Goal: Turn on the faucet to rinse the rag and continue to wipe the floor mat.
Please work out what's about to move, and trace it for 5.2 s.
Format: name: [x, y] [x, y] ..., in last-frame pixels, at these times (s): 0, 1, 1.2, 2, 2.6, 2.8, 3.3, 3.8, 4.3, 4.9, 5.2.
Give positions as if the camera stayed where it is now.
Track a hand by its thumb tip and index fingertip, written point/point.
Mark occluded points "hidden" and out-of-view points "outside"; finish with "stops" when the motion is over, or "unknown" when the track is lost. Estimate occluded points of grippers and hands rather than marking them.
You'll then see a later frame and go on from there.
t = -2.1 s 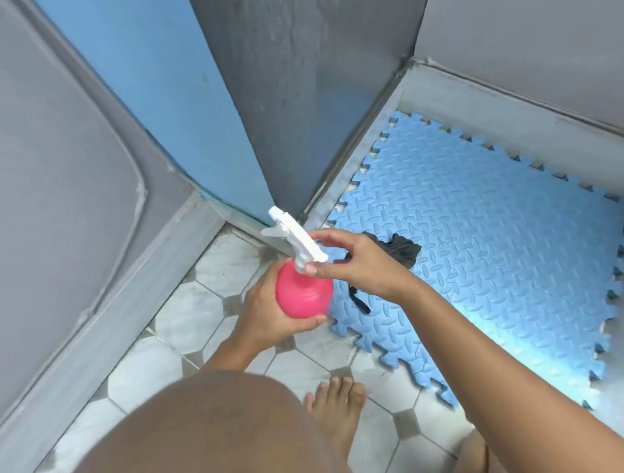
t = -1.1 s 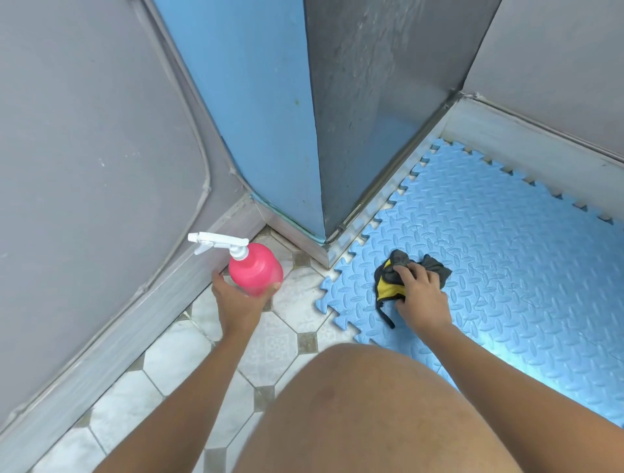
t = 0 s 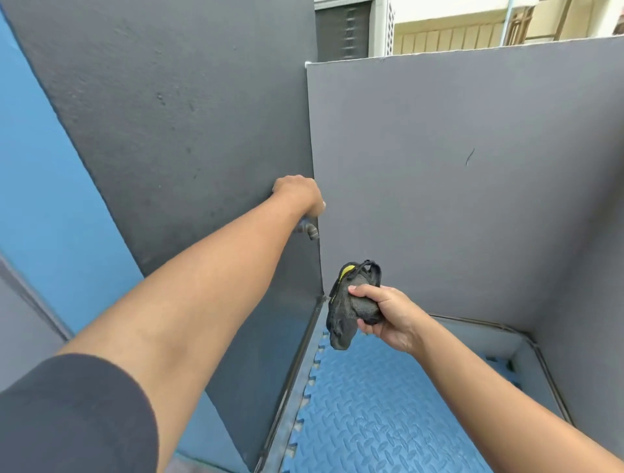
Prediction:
black and yellow rag: [351, 300] [368, 289] [366, 288] [360, 286] [391, 317] [387, 377] [360, 414] [452, 363] [377, 415] [444, 387] [368, 384]
blue faucet handle: [300, 220] [302, 218] [302, 217] [301, 211] [301, 206] [301, 206] hidden hidden hidden hidden hidden
left hand: [319, 197]/[303, 196] [336, 193]/[309, 207] [338, 192]/[311, 206] [337, 190]/[313, 206] [353, 197]/[346, 179] [355, 309]/[351, 298] [332, 403]/[330, 387] stops
right hand: [347, 293]/[350, 292] [363, 278]/[365, 278] [359, 276]/[362, 276] [353, 273]/[358, 274] [384, 309]/[386, 306] [378, 373]/[383, 365] [357, 434]/[362, 409] [453, 376]/[460, 364] [378, 440]/[373, 423] [440, 402]/[438, 390] [374, 399]/[366, 386]

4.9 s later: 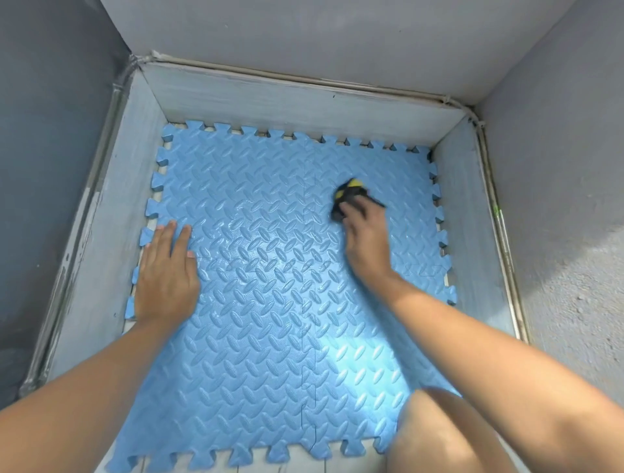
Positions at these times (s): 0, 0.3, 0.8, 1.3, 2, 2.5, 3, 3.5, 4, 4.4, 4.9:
black and yellow rag: [351, 199] [241, 218] [399, 161] [179, 170] [266, 291] [407, 159] [232, 177] [365, 190] [327, 238] [311, 148] [182, 297]
left hand: [185, 253]/[180, 229] [187, 254]/[181, 229] [187, 255]/[182, 230] [186, 253]/[183, 229] [183, 255]/[180, 230] [185, 254]/[181, 228] [186, 254]/[181, 230] [185, 255]/[181, 230] [185, 253]/[181, 229] [173, 323]/[163, 293] [155, 335]/[128, 306]
right hand: [345, 220]/[344, 204] [254, 235]/[241, 218] [394, 184]/[395, 170] [213, 190]/[189, 172] [287, 312]/[268, 299] [407, 180]/[408, 166] [255, 195]/[238, 180] [361, 216]/[358, 200] [350, 249]/[330, 237] [315, 170]/[311, 157] [217, 317]/[191, 307]

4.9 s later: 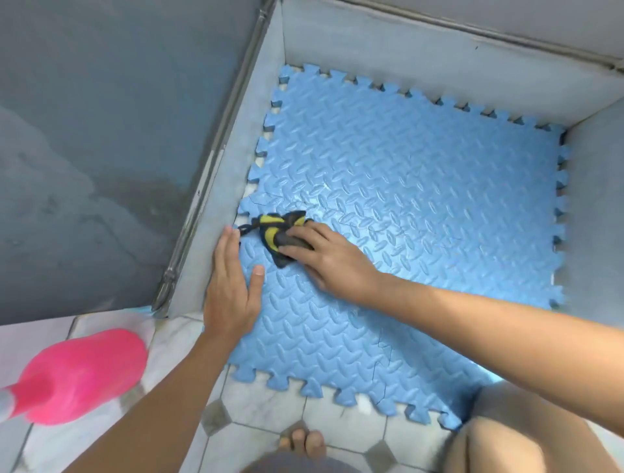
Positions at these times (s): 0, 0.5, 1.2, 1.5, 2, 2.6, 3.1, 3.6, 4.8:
black and yellow rag: [281, 234] [454, 171] [543, 306] [349, 284] [544, 354] [451, 215] [308, 130] [459, 108] [271, 337]
left hand: [256, 262]/[235, 231] [258, 265]/[241, 232] [262, 268]/[251, 243] [263, 269]/[251, 243] [261, 269]/[250, 244] [266, 268]/[258, 239] [261, 266]/[255, 238] [262, 265]/[256, 239] [233, 326]/[227, 296]
right hand: [309, 259]/[287, 245] [436, 197]/[438, 181] [527, 341]/[533, 312] [347, 324]/[340, 294] [502, 374]/[521, 353] [458, 259]/[452, 223] [319, 169]/[307, 149] [469, 146]/[457, 119] [308, 338]/[285, 344]

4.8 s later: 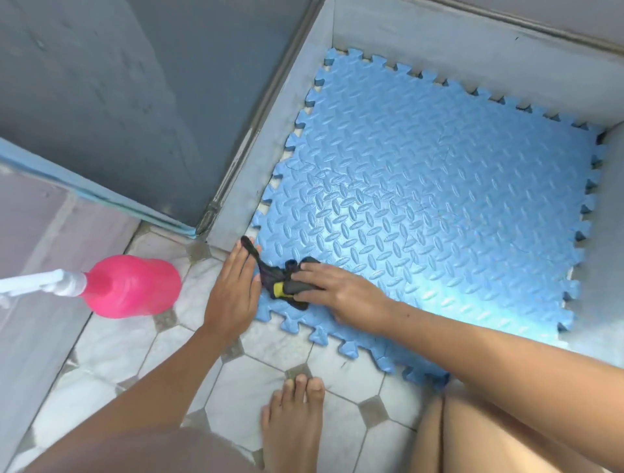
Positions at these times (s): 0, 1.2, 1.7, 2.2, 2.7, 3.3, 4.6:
black and yellow rag: [288, 284] [580, 129] [369, 64] [504, 180] [556, 124] [427, 199] [334, 232]
left hand: [256, 271]/[253, 246] [329, 159]/[320, 134] [326, 160]/[319, 134] [327, 160]/[320, 134] [326, 160]/[318, 135] [325, 161]/[318, 136] [323, 198]/[315, 184]
right hand: [320, 289]/[299, 292] [545, 159]/[553, 146] [367, 118]/[350, 100] [482, 222]/[477, 205] [557, 159]/[547, 141] [426, 234]/[404, 222] [336, 229]/[339, 198]

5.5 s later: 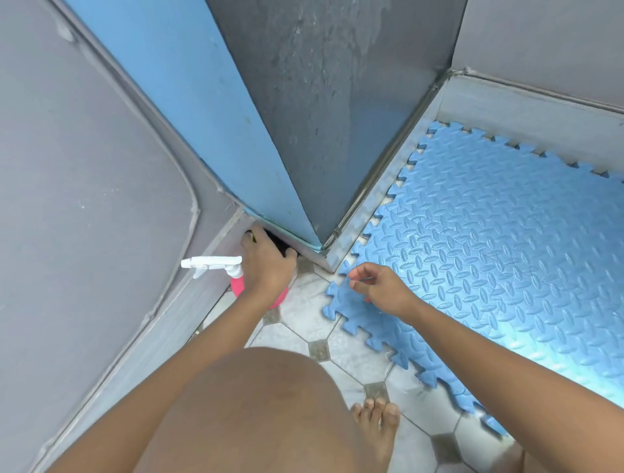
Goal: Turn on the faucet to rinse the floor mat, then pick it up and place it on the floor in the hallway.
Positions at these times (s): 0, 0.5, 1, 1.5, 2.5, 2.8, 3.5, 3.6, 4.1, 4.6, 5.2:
blue foam floor mat: [497, 268] [517, 272] [530, 271] [507, 246] [470, 184] [465, 185] [462, 182] [460, 184] [462, 194] [443, 194] [446, 197]
left hand: [287, 249]/[265, 235] [360, 289]/[339, 279] [369, 220]/[383, 261] [467, 143]/[450, 152] [429, 58]/[417, 95] [431, 49]/[404, 88] outside/[402, 43] outside/[402, 52] [403, 29]/[372, 86] [405, 28]/[372, 80] [413, 23]/[376, 81]
right hand: [350, 283]/[351, 279] [395, 279]/[393, 275] [450, 232]/[454, 231] [526, 163]/[513, 160] outside outside [485, 203]/[512, 186] [509, 194]/[529, 197] [383, 200]/[413, 144] outside [559, 100]/[552, 118]

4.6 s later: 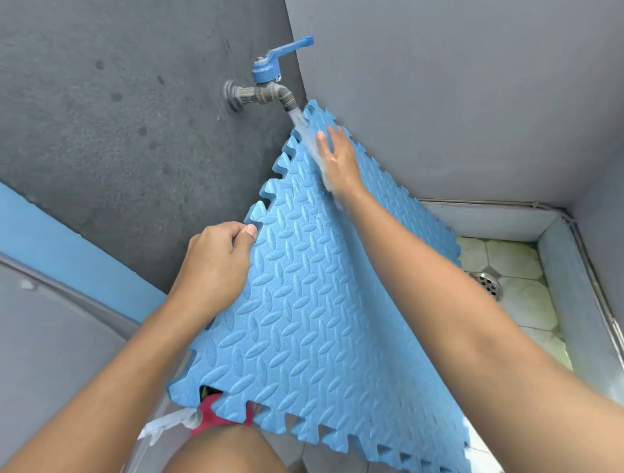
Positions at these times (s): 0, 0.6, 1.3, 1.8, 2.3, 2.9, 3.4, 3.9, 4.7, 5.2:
blue foam floor mat: [339, 293] [344, 290] [345, 305] [343, 322] [333, 266] hidden hidden hidden hidden hidden
blue faucet handle: [277, 57] [277, 57] [277, 57] [277, 57] [273, 64] outside hidden hidden hidden hidden
left hand: [249, 223]/[235, 259] [252, 220]/[243, 253] [248, 228]/[241, 263] [246, 227]/[237, 263] [248, 226]/[258, 246] unknown
right hand: [318, 137]/[329, 132] [388, 209]/[394, 215] [425, 329]/[440, 320] [325, 35]/[314, 96] [277, 26]/[293, 58] outside unknown

